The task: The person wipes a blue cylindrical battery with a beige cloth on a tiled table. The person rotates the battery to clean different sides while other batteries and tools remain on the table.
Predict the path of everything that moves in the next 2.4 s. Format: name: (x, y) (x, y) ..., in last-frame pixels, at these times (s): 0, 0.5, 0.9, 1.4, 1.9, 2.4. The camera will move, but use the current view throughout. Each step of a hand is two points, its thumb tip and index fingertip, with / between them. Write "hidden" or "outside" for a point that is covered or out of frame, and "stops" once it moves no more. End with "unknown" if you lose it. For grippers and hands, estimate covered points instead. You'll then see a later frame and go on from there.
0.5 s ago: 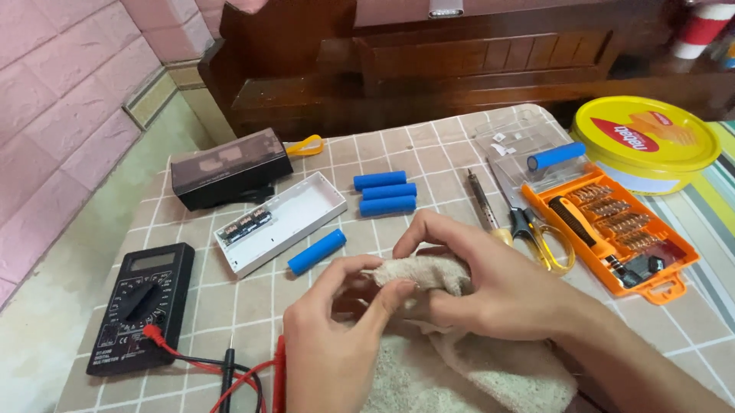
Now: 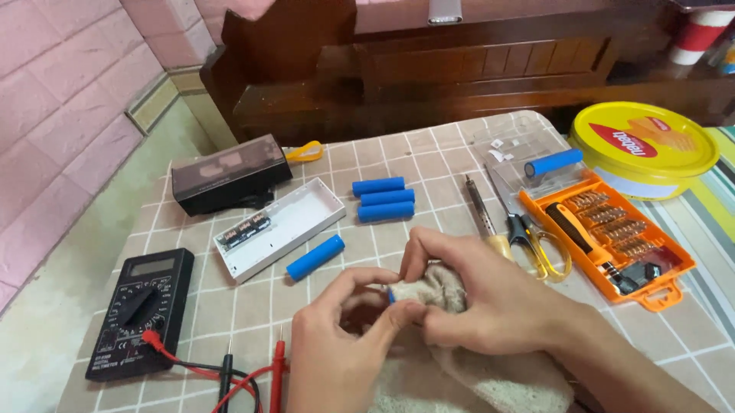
blue cylindrical battery: (394, 295) (378, 279) (381, 280) (385, 282) (383, 288) (366, 282)
beige cloth: (459, 361) (458, 349) (456, 358) (461, 358) (464, 350) (460, 340)
left hand: (418, 300)/(402, 283) (388, 283)/(386, 287) (383, 291)/(382, 320) (398, 303)/(384, 286) (379, 289)/(368, 323) (356, 285)/(359, 271)
right hand: (423, 318)/(421, 291) (405, 295)/(398, 273) (396, 317)/(383, 290) (408, 289)/(404, 276) (405, 286)/(400, 271) (416, 299)/(396, 270)

